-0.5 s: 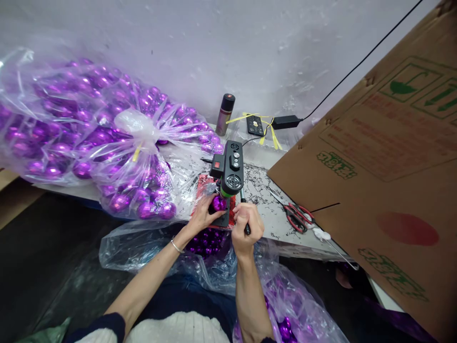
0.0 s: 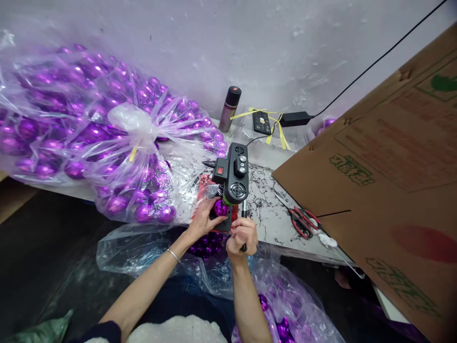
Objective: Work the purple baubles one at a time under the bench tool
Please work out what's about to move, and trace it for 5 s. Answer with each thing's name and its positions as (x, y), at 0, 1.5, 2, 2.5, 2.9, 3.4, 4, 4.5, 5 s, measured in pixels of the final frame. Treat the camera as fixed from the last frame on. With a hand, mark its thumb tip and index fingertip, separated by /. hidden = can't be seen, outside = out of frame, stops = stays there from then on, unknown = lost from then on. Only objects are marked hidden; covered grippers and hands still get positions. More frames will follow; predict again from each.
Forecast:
shiny purple bauble: (221, 208) (214, 239) hidden hidden hidden hidden hidden hidden hidden
shiny purple bauble: hidden hidden hidden hidden (207, 196) (217, 207) (222, 207) stops
black drill press lever: (243, 236) (248, 237) (246, 238) (247, 238) (255, 231) (257, 231) (251, 236) (244, 236) (243, 237)
left hand: (225, 216)/(221, 198) (210, 194)/(210, 183) (216, 152)/(216, 146) unknown
right hand: (243, 232)/(230, 234) (245, 226)/(234, 236) (243, 229)/(232, 237) (245, 225)/(235, 237) (252, 216)/(240, 228) (252, 215)/(241, 227) (246, 224)/(235, 233) (243, 233)/(231, 236) (242, 234)/(230, 235)

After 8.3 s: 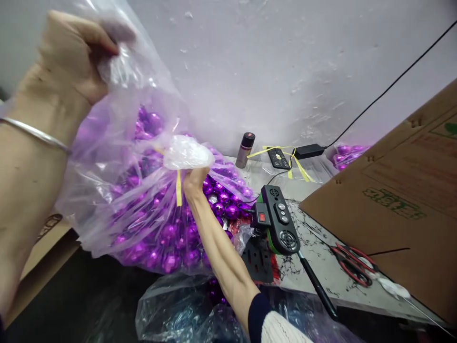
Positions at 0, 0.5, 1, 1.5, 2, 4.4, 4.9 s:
shiny purple bauble: hidden hidden hidden hidden hidden (239, 268) (259, 297)
large knotted plastic bag of purple baubles: (150, 181) (145, 188) (142, 188) (146, 186) (149, 192) (158, 196) (158, 196)
left hand: (102, 40)/(107, 27) (124, 98)/(119, 97) (150, 237)/(108, 225) (149, 230)/(123, 223) (194, 269)/(191, 253) (234, 262)/(237, 255) (259, 299)/(253, 276)
right hand: (197, 149)/(187, 148) (181, 152)/(177, 155) (175, 179)/(195, 165) (219, 296)/(214, 275) (228, 251)/(226, 228) outside (272, 322)/(278, 297)

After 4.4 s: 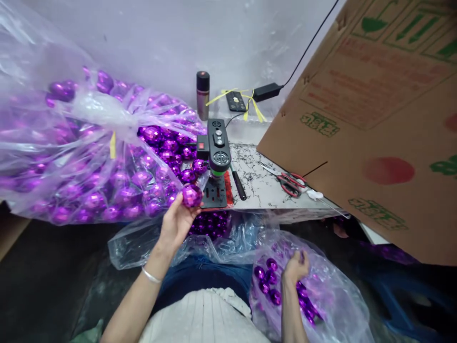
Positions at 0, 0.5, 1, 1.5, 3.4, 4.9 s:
shiny purple bauble: (191, 196) (210, 214) (259, 236) hidden hidden hidden
shiny purple bauble: hidden hidden hidden hidden (202, 194) (211, 188)
left hand: (183, 191)/(191, 189) (208, 213)/(209, 203) (211, 209)/(211, 199) (195, 178)/(193, 168) (196, 190)/(198, 193) (216, 194)/(209, 181)
right hand: (298, 242)/(302, 238) (221, 227)/(224, 211) (251, 239)/(265, 228) (274, 249)/(279, 247) unknown

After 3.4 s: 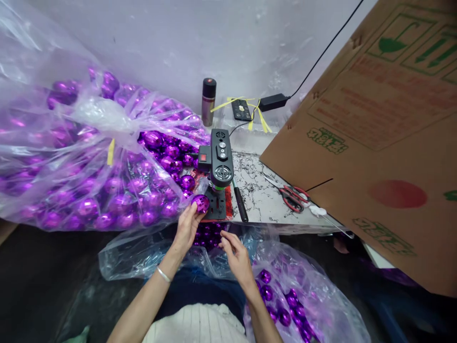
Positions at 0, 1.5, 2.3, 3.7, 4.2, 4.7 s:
shiny purple bauble: (201, 204) (211, 198) (215, 199) (215, 199) (211, 217) hidden
black drill press lever: (241, 204) (241, 204) (241, 211) (230, 215) (238, 212) (237, 214)
left hand: (195, 200)/(197, 202) (216, 204)/(209, 190) (219, 206)/(214, 191) (218, 206)/(214, 191) (212, 221)/(209, 206) (193, 179)/(194, 176)

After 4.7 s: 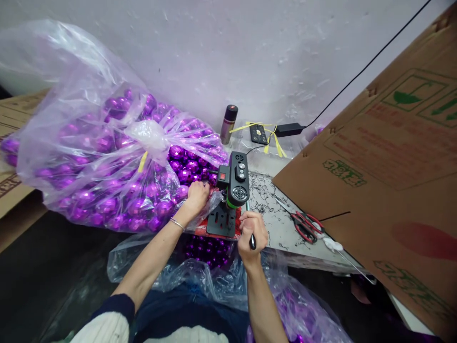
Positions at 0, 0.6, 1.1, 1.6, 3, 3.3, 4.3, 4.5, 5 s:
shiny purple bauble: hidden (217, 215) (224, 216) (225, 214) (225, 215) (226, 216) hidden hidden hidden
shiny purple bauble: hidden hidden hidden hidden hidden hidden hidden (206, 186) (211, 213)
black drill press lever: (251, 234) (259, 230) (256, 233) (256, 235) (247, 238) (242, 238) (251, 234) stops
left hand: (206, 192)/(208, 189) (221, 223)/(213, 208) (226, 223)/(222, 207) (229, 221)/(224, 204) (229, 222)/(225, 205) (229, 221)/(225, 204) (206, 186)/(204, 177) (212, 193)/(207, 179) (212, 212)/(208, 204)
right hand: (249, 220)/(240, 232) (253, 212)/(243, 223) (252, 216)/(241, 225) (251, 217)/(241, 226) (246, 228)/(234, 233) (243, 229)/(233, 234) (248, 222)/(238, 233) (249, 221)/(239, 232) (250, 218)/(240, 229)

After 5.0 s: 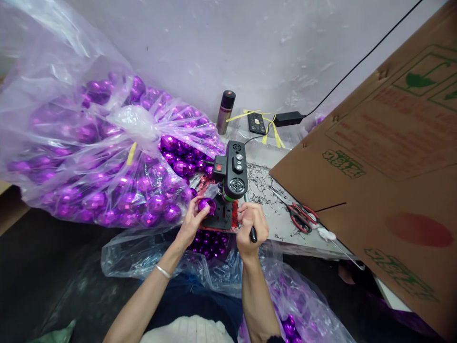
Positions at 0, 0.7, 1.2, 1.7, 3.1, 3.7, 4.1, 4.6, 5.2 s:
shiny purple bauble: (207, 207) (219, 206) (221, 208) (222, 209) (223, 208) hidden hidden hidden hidden
shiny purple bauble: hidden hidden hidden hidden hidden hidden hidden (209, 205) (222, 209)
left hand: (209, 206)/(205, 197) (224, 213)/(218, 197) (225, 214)/(220, 197) (225, 214)/(221, 198) (226, 214)/(222, 197) (202, 201)/(204, 193) (200, 193)/(197, 183) (211, 206)/(207, 194) (224, 217)/(219, 199)
right hand: (248, 212)/(237, 223) (247, 214)/(237, 224) (248, 215)/(237, 224) (242, 222)/(231, 225) (247, 216)/(235, 225) stops

